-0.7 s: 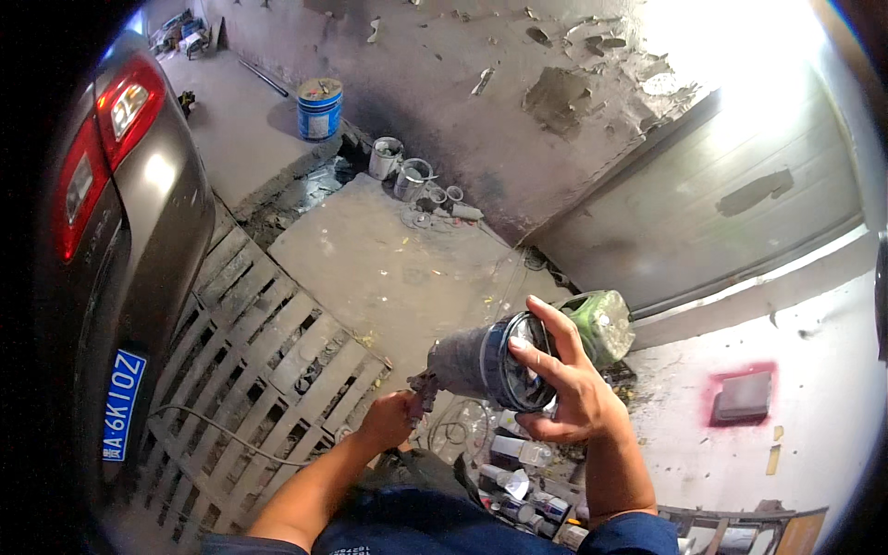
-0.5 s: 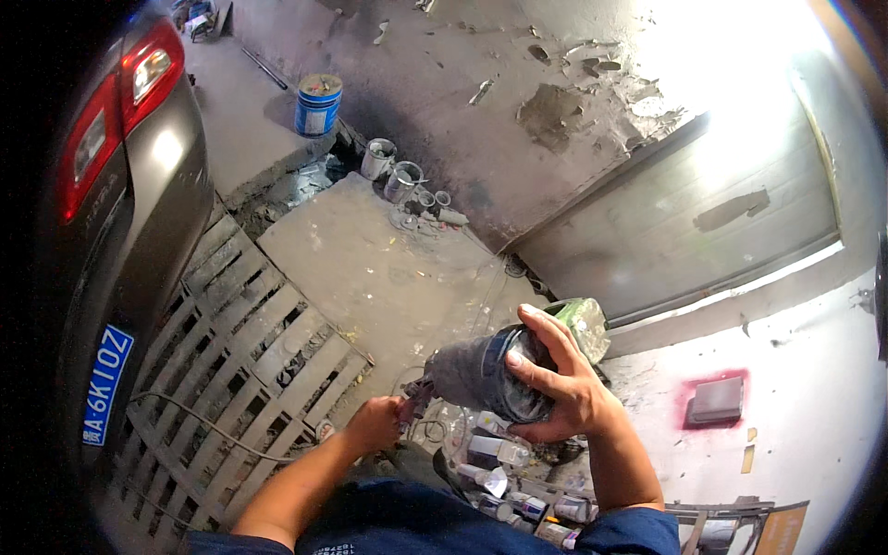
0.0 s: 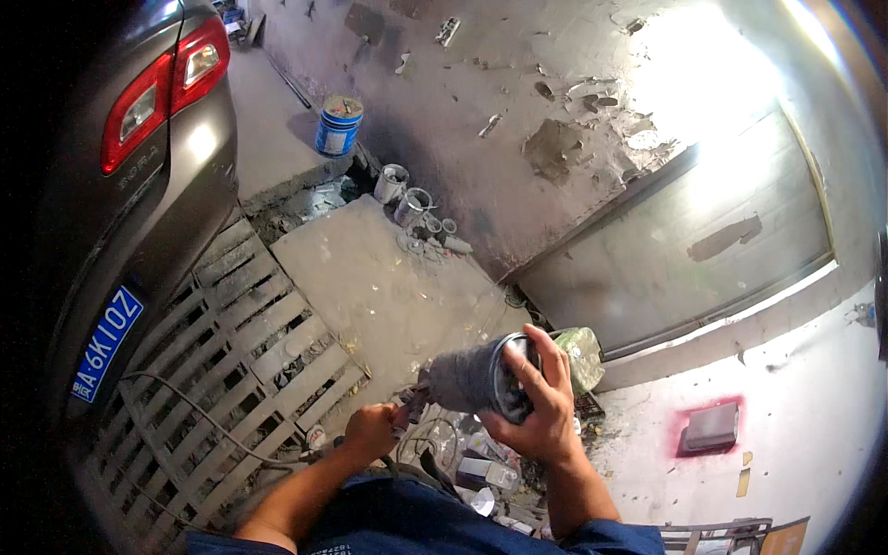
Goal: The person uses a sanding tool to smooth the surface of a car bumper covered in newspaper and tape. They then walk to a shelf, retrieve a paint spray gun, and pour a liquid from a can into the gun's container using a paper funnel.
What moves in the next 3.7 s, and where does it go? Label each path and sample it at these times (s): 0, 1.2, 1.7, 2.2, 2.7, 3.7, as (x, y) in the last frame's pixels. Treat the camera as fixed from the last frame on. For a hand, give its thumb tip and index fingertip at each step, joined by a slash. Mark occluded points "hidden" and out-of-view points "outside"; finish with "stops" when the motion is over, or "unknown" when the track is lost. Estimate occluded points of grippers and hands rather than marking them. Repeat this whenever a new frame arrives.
paint spray gun with cup: (461, 382) (376, 400) (378, 398) (344, 391) (342, 448) (319, 417)
left hand: (393, 423)/(389, 421) (372, 463)/(363, 460) (372, 495)/(366, 475) (347, 554)/(345, 554) outside outside
right hand: (484, 409)/(505, 344) (440, 507)/(432, 407) (349, 472)/(334, 446) (369, 449)/(363, 446) (384, 476)/(369, 465) (365, 453)/(365, 445)

